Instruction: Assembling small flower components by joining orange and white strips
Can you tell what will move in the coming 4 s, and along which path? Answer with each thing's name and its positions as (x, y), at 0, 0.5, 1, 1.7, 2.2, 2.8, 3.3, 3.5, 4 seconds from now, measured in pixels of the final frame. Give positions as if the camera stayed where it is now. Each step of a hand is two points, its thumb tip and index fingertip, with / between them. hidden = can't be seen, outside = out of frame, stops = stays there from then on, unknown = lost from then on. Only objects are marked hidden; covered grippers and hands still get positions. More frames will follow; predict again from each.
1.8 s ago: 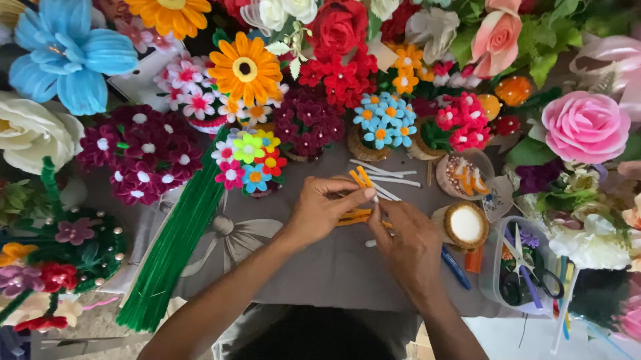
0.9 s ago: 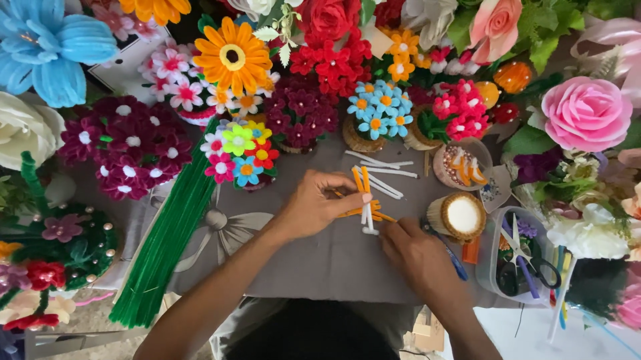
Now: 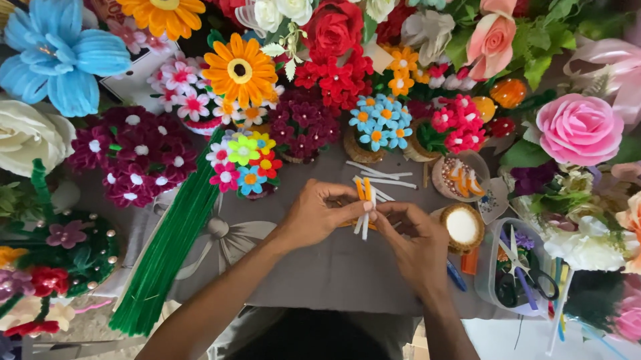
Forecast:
short white pipe cleaner strip: (374, 199) (371, 200) (378, 199) (379, 207) (372, 217) (363, 216) hidden hidden hidden
left hand: (372, 205)/(374, 212) (368, 208)/(366, 211) (369, 211)/(365, 214) (367, 218)/(362, 227) (367, 211)/(367, 209) (364, 198)/(365, 192) (370, 209)/(368, 204) (373, 215)/(372, 210) (372, 221)/(375, 208)
right hand: (373, 216)/(375, 210) (374, 219)/(375, 213) (385, 207)/(382, 201) (389, 204)/(386, 203) (379, 215)/(377, 213) (369, 219)/(366, 213) (373, 196)/(371, 205) (371, 194)/(369, 197) (381, 193)/(374, 194)

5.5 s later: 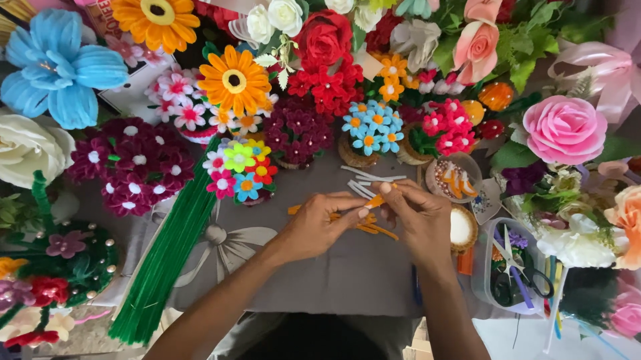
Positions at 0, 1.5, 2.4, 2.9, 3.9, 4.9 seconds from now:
orange and white pipe cleaner bundle: (369, 206) (371, 200) (360, 194) (358, 195) (358, 192) (370, 204)
left hand: (366, 213)/(380, 205) (363, 210)/(369, 202) (356, 200)/(357, 195) (357, 199)/(358, 198) (355, 198)/(360, 187) (371, 212)/(374, 202)
right hand: (382, 188)/(376, 189) (374, 191)/(370, 187) (362, 206)/(359, 197) (360, 207)/(358, 202) (352, 214)/(356, 200) (375, 198)/(376, 207)

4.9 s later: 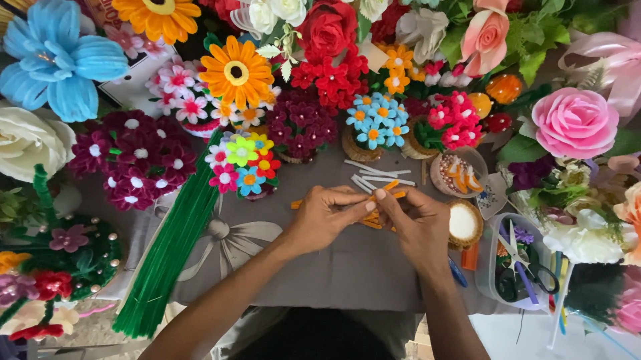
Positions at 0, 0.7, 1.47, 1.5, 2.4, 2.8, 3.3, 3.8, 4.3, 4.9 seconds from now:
orange and white pipe cleaner bundle: (374, 199) (371, 204) (361, 212) (361, 212) (363, 214) (360, 216) (365, 215) (362, 213) (365, 214) (373, 214)
left hand: (375, 207)/(379, 197) (366, 208)/(381, 201) (354, 214)/(361, 224) (355, 214)/(360, 226) (359, 221)/(356, 233) (360, 218)/(356, 230) (362, 223)/(360, 229) (360, 217)/(361, 228) (364, 219)/(356, 229) (367, 219)/(367, 233)
right hand: (380, 192)/(380, 202) (385, 194)/(383, 201) (372, 220)/(365, 217) (372, 220)/(365, 216) (374, 222)/(368, 218) (372, 221)/(366, 218) (375, 221)/(370, 221) (373, 222)/(366, 218) (374, 220)/(367, 220) (386, 217)/(381, 197)

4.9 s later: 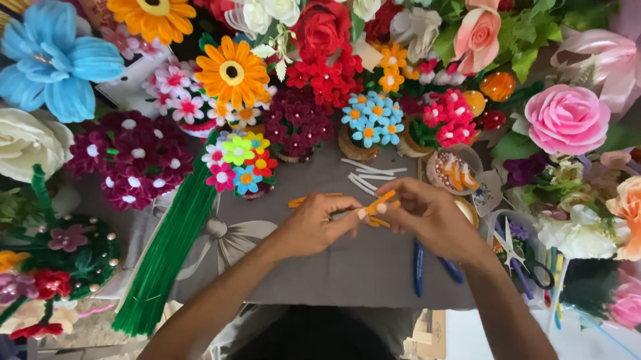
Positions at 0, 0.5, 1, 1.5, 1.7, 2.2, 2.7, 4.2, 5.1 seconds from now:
orange and white pipe cleaner bundle: (368, 211) (371, 212) (365, 206) (356, 195) (353, 193) (350, 191) (348, 186) (354, 191) (361, 206)
left hand: (361, 215)/(362, 230) (369, 222)/(371, 219) (367, 211)/(368, 207) (358, 200)/(355, 189) (355, 195)/(351, 185) (355, 196)/(348, 184) (354, 189)/(346, 180) (357, 200)/(355, 193) (361, 213)/(363, 207)
right hand: (380, 214)/(375, 194) (378, 204)/(378, 212) (374, 200)/(372, 199) (358, 210)/(359, 212) (353, 212)/(355, 203) (351, 210)/(360, 195) (352, 203)/(354, 202) (352, 206)/(345, 209) (371, 195)/(371, 189)

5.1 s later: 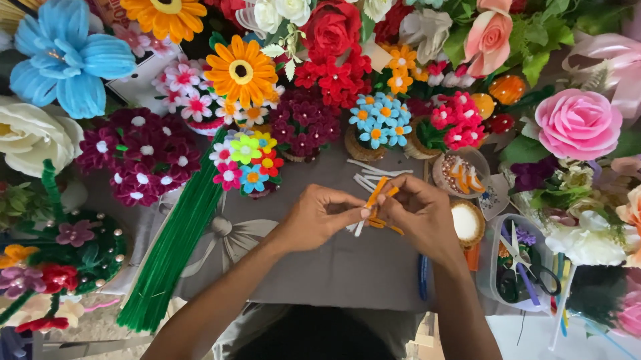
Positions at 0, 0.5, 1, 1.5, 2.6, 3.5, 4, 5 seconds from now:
orange and white pipe cleaner bundle: (369, 207) (369, 211) (371, 212) (372, 207) (367, 197) (358, 196) (348, 194) (356, 192)
left hand: (368, 214)/(370, 208) (369, 221)/(371, 221) (369, 219)/(365, 179) (367, 221)/(377, 200) (364, 200)/(368, 190) (359, 193)/(361, 188) (354, 184)/(355, 180) (359, 185)/(359, 177)
right hand: (378, 196)/(379, 190) (370, 207)/(372, 204) (372, 208)/(372, 206) (376, 208)/(376, 208) (378, 194)/(376, 190) (369, 203)/(370, 202) (357, 200)/(356, 205) (349, 201)/(348, 198)

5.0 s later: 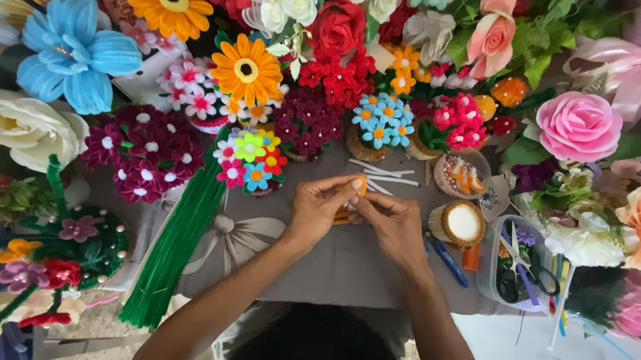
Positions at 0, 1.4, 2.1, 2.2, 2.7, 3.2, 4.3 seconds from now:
orange and white pipe cleaner bundle: (359, 191) (363, 192) (361, 211) (364, 216) (355, 236) (352, 234) (376, 195)
left hand: (362, 184)/(361, 177) (370, 199)/(372, 195) (365, 210)/(367, 218) (369, 219)/(370, 226) (367, 235)/(365, 241) (366, 232)/(363, 238) (377, 204)/(374, 199)
right hand: (352, 200)/(350, 197) (361, 201)/(356, 195) (377, 214)/(376, 190) (375, 222)/(367, 207) (382, 230)/(369, 223) (378, 230)/(365, 224) (380, 208)/(377, 203)

